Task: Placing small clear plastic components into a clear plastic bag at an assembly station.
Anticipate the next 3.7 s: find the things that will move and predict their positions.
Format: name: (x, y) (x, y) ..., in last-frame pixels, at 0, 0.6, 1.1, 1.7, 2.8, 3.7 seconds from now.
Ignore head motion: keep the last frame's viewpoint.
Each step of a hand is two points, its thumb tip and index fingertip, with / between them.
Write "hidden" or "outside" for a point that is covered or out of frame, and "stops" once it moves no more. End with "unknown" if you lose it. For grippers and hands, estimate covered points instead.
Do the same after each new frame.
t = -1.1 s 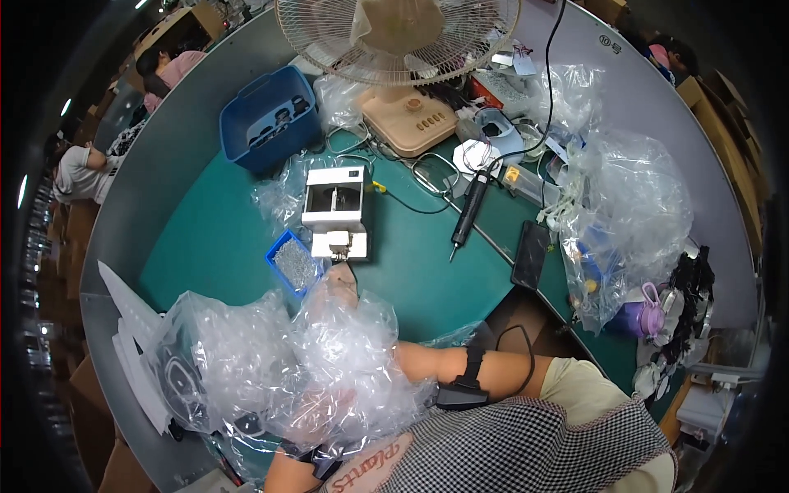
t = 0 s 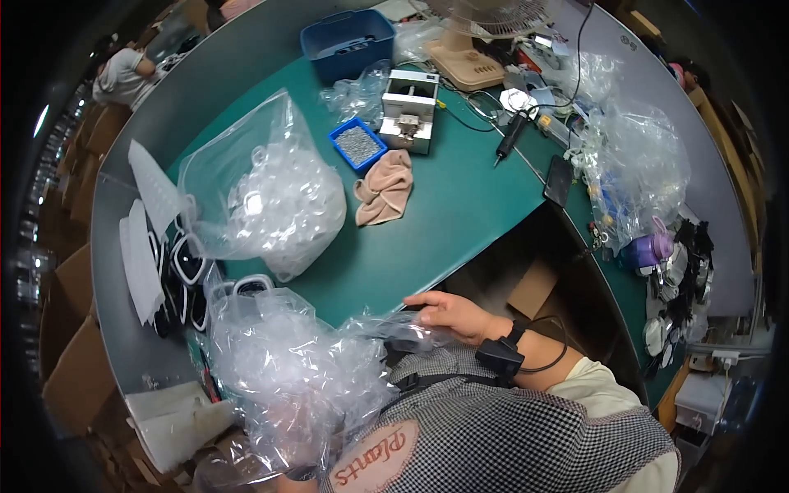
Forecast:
bundle of crumpled clear plastic bags: (293, 370) (277, 409) (317, 340) (317, 361) (307, 372) outside
small empty clear plastic bag: (355, 95) (355, 95) (355, 95) (341, 113) (363, 318) hidden
left hand: (325, 469)/(321, 447) (326, 441)/(327, 420) (344, 375)/(340, 358) (338, 322)/(329, 316) (378, 384)/(360, 377) outside/(375, 492)
right hand: (421, 317)/(406, 304) (302, 422)/(286, 364) (351, 296)/(326, 290) (357, 127)/(353, 99) (356, 312)/(317, 319) outside

